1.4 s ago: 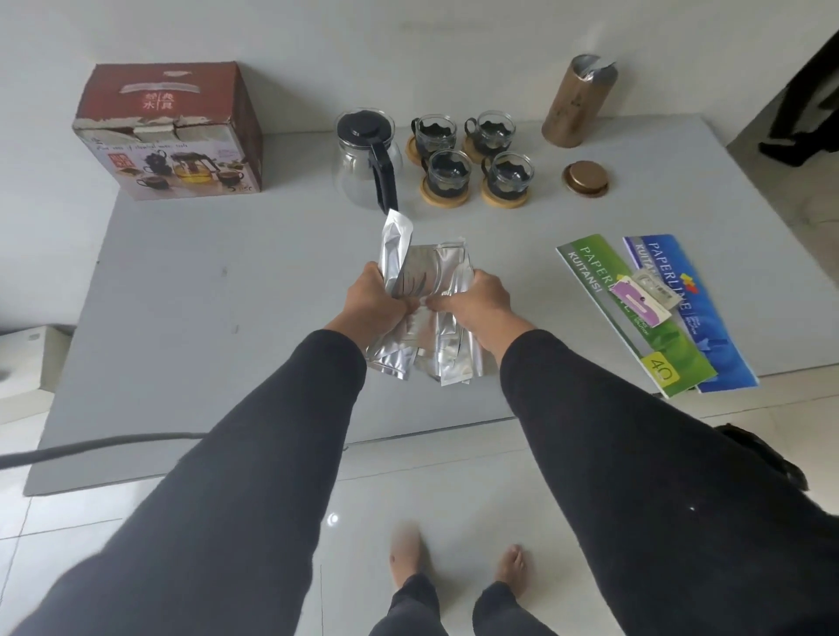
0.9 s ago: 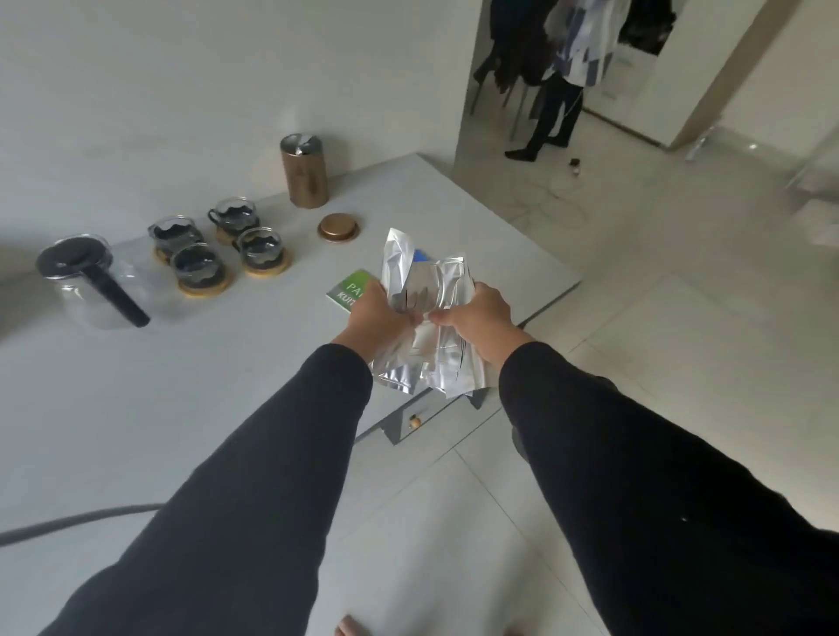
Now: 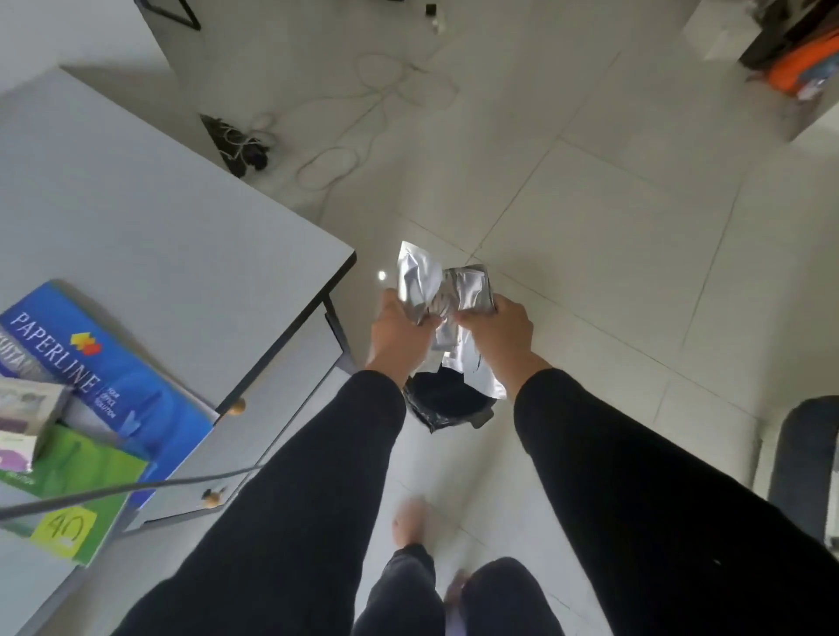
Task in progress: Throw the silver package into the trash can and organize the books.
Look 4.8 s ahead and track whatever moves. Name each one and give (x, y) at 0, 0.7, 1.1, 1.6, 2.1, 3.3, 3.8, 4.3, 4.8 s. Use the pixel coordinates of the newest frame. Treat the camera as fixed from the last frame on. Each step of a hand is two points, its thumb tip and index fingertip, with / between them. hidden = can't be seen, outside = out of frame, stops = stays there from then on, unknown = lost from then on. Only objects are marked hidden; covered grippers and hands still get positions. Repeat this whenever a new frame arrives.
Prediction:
silver foil package: (448, 319) (455, 385) (455, 385) (455, 385) hidden hidden hidden hidden hidden
green receipt book: (46, 485) (46, 485) (46, 485) (46, 485) (46, 485) (58, 459) (132, 393) (141, 390) (102, 373)
blue receipt book: (98, 387) (98, 387) (98, 387) (98, 387) (98, 387) (79, 360) (41, 360) (2, 360) outside
small purple and white packets: (24, 420) (24, 420) (24, 420) (24, 420) (24, 420) outside (64, 359) (79, 354) (13, 329)
left hand: (438, 313)/(409, 301) (438, 380)/(422, 336) (441, 362)/(425, 322) (341, 307)/(293, 238) outside outside (1, 392)/(52, 395) (38, 390)/(60, 401) outside
right hand: (457, 313)/(475, 325) (465, 362)/(467, 343) (480, 340)/(479, 325) (387, 241)/(386, 226) outside/(11, 415) outside/(32, 388) (34, 384)/(75, 349) (61, 371)/(101, 345) outside/(66, 295)

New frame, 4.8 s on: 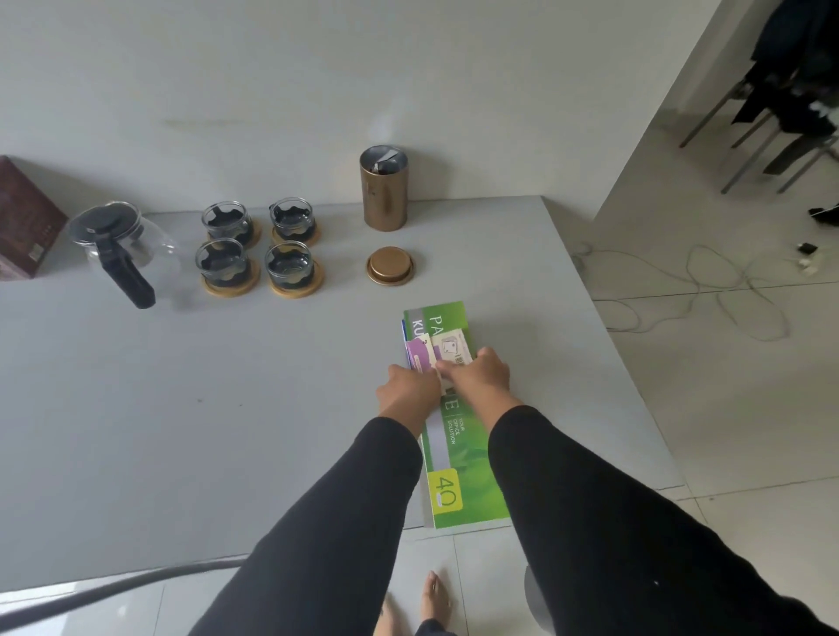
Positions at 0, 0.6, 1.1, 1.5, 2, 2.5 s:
green receipt book: (454, 413) (468, 299) (464, 260) (460, 260) (458, 256) (460, 245)
blue receipt book: (410, 363) (496, 325) hidden hidden hidden hidden
small purple and white packets: (438, 351) (465, 251) (451, 220) (445, 220) (447, 217) (449, 210)
left hand: (428, 366)/(404, 378) (451, 259)/(434, 264) (434, 223)/(432, 233) (433, 225)/(428, 233) (427, 221)/(420, 225) (436, 208)/(420, 209)
right hand: (440, 361)/(476, 355) (464, 253)/(487, 253) (451, 222)/(462, 226) (448, 219)/(462, 220) (455, 210)/(465, 226) (470, 193)/(464, 207)

